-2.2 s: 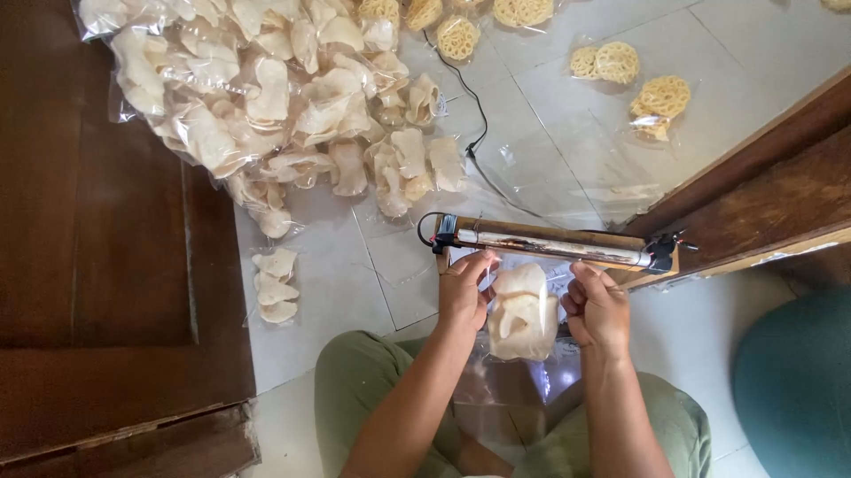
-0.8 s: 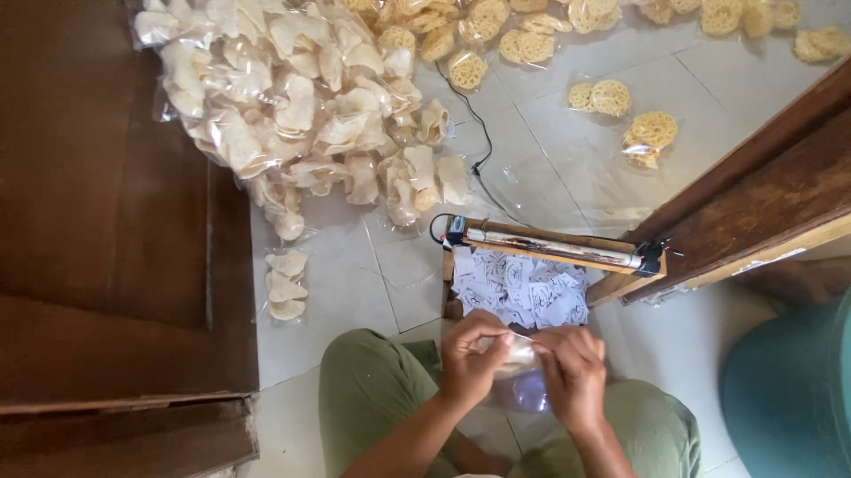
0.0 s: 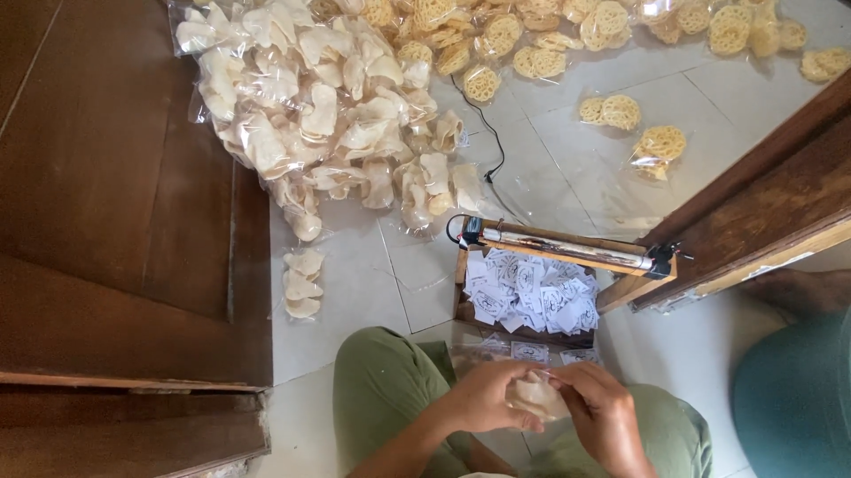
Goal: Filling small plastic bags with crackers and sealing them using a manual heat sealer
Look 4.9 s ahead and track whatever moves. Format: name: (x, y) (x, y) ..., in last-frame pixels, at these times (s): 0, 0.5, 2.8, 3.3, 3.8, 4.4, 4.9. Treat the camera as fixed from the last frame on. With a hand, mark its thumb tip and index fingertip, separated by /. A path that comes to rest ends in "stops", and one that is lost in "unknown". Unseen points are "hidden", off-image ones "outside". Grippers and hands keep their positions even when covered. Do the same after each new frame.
clear bag of white crackers: (536, 396) (507, 144) hidden hidden hidden hidden hidden
clear bag of white crackers: hidden hidden hidden hidden (638, 420) (537, 393) (531, 389)
left hand: (539, 430)/(544, 368) (384, 292)/(387, 268) (435, 300)/(437, 291) (435, 301)/(437, 292) (545, 474)/(584, 386) (530, 435)/(534, 394) (530, 422)/(537, 355)
right hand: (562, 394)/(554, 381) (599, 179)/(599, 177) unknown

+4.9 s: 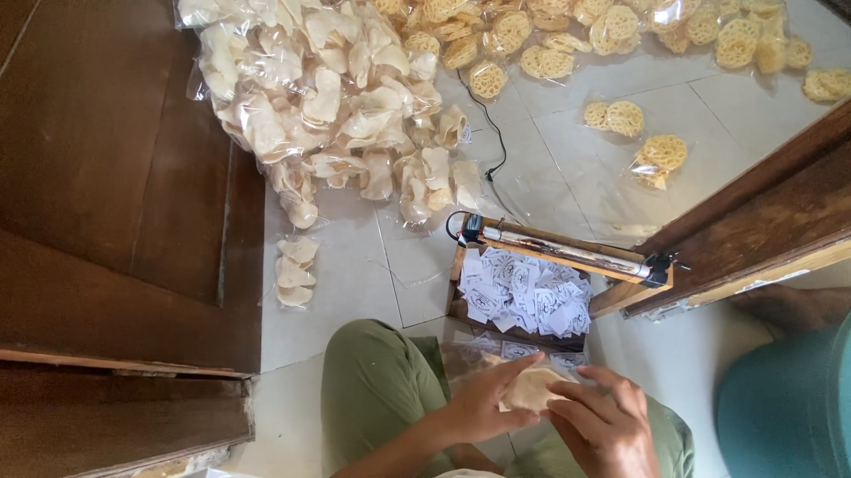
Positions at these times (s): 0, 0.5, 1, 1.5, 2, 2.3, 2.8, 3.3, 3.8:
clear bag of white crackers: (532, 389) (527, 410) (534, 363) (541, 346) (538, 358) (524, 343) (524, 320) (527, 308) (527, 307)
left hand: (530, 422)/(541, 355) (529, 428)/(549, 377) (534, 364)/(519, 284) (528, 335)/(524, 327) (508, 328)/(519, 325) (501, 330)/(501, 329) (502, 266)/(502, 268) (505, 248)/(501, 251) (505, 248)/(502, 252)
right hand: (550, 421)/(552, 410) (548, 402)/(542, 394) (581, 351)/(575, 328) (583, 348)/(588, 352) (600, 344)/(583, 331) (564, 348)/(562, 338) (579, 284)/(579, 293) (581, 266)/(582, 277) (582, 265)/(582, 275)

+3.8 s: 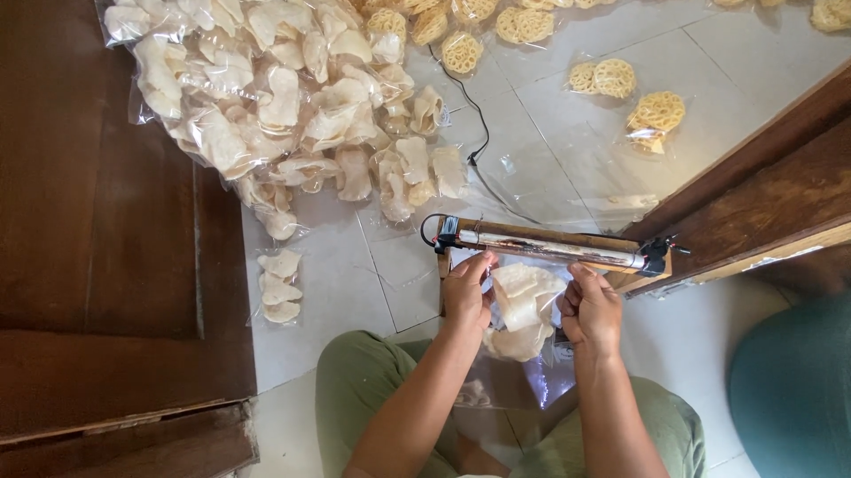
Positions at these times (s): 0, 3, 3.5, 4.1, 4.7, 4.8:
clear bag of white crackers: (521, 311) (338, 230) stops
clear bag of white crackers: hidden hidden hidden outside (511, 369) (515, 382)
left hand: (491, 251)/(488, 255) (240, 285)/(237, 284) (408, 279)/(400, 269) (402, 288)/(399, 282) (518, 388)/(495, 331) (520, 399)/(497, 331)

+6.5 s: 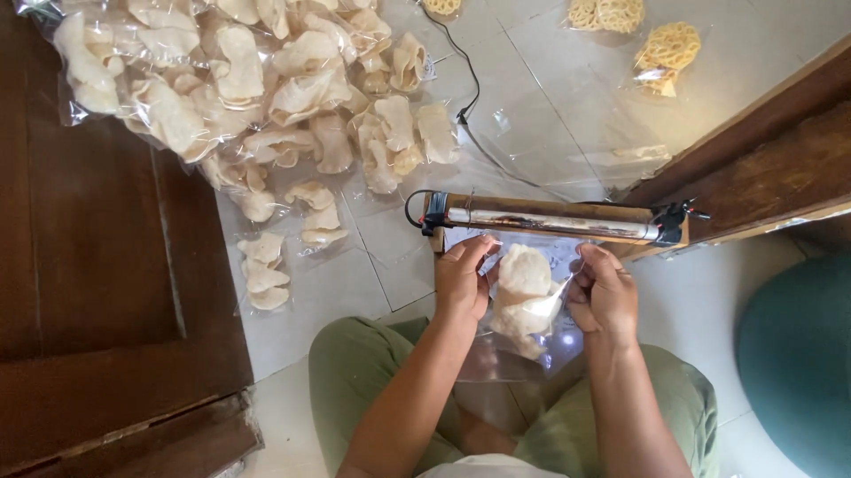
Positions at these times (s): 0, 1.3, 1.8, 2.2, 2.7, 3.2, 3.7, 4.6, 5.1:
clear bag of white crackers: (527, 297) (533, 355) hidden hidden hidden hidden hidden hidden hidden
clear bag of white crackers: hidden hidden hidden hidden (584, 445) (574, 437) (572, 439) (540, 331) (533, 305)
left hand: (491, 237)/(487, 240) (522, 330)/(519, 328) outside (317, 268)/(309, 251) (572, 459)/(559, 376) (549, 460)/(552, 376) (544, 441)/(543, 433) (507, 332)/(499, 329) (495, 253)/(493, 252)
right hand: (586, 247)/(584, 252) (544, 322)/(546, 328) unknown

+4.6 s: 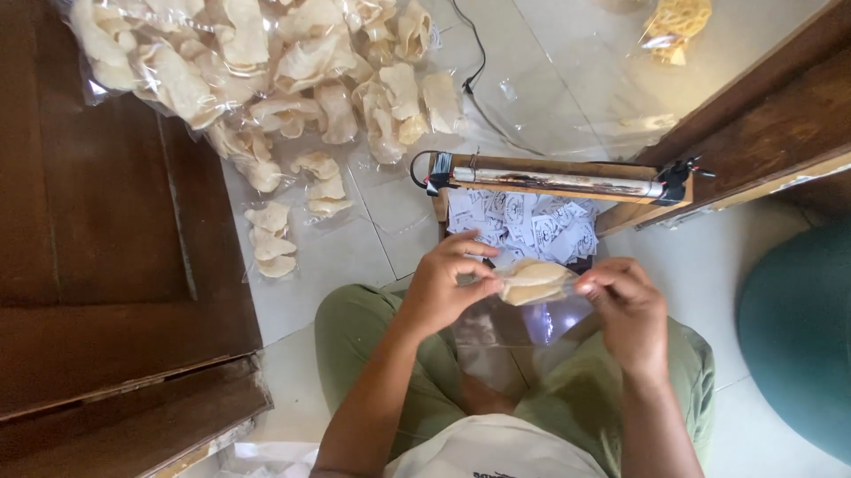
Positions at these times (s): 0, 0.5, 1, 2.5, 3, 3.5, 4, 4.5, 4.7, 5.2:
clear bag of white crackers: (535, 281) (529, 262) (526, 253) hidden hidden hidden hidden hidden hidden hidden
clear bag of white crackers: hidden hidden hidden hidden hidden (566, 440) (534, 422) (542, 386) (533, 328) (531, 275)
left hand: (503, 280)/(496, 279) (494, 212)/(492, 213) (489, 203)/(485, 205) outside (175, 164)/(162, 151) (541, 404)/(537, 344) (514, 350)/(515, 337) (515, 334)/(525, 323) (501, 305)/(502, 306) (497, 222)/(496, 221)
right hand: (578, 284)/(579, 282) (592, 217)/(590, 226) (586, 211)/(587, 220) (809, 425)/(805, 416) outside/(837, 447) (643, 409)/(628, 337) (573, 369)/(574, 363) (593, 334)/(590, 312) (579, 318)/(579, 315) (593, 228)/(591, 236)

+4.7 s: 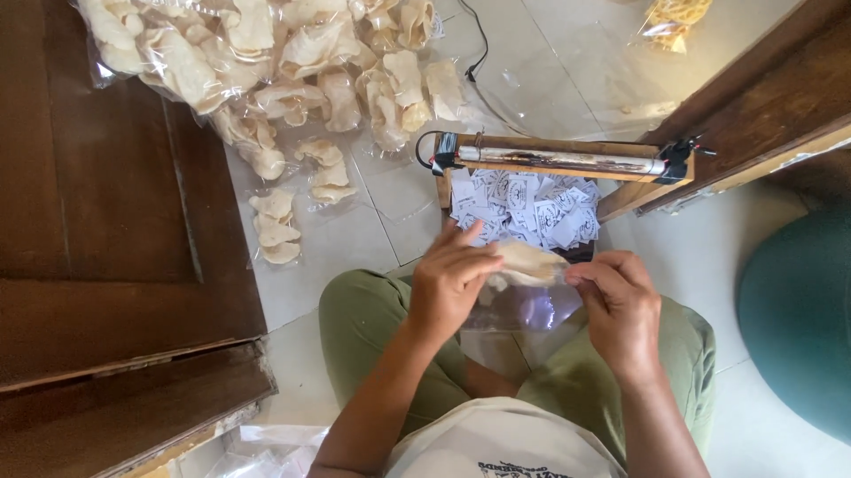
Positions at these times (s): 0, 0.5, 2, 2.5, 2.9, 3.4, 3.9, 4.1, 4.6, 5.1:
clear bag of white crackers: (527, 268) (525, 245) (373, 136) (318, 85) (264, 35) stops
clear bag of white crackers: hidden hidden hidden hidden hidden (564, 350) (544, 321) (545, 334) (541, 274) (534, 254)
left hand: (498, 264)/(500, 264) (495, 194)/(494, 194) (299, 77)/(291, 86) outside (312, 152)/(301, 119) (547, 380)/(557, 294) (499, 305)/(496, 300) (503, 292)/(495, 290) (506, 276)/(497, 274) (492, 207)/(491, 210)
right hand: (574, 278)/(573, 275) (587, 196)/(584, 205) (716, 354)/(734, 346) unknown

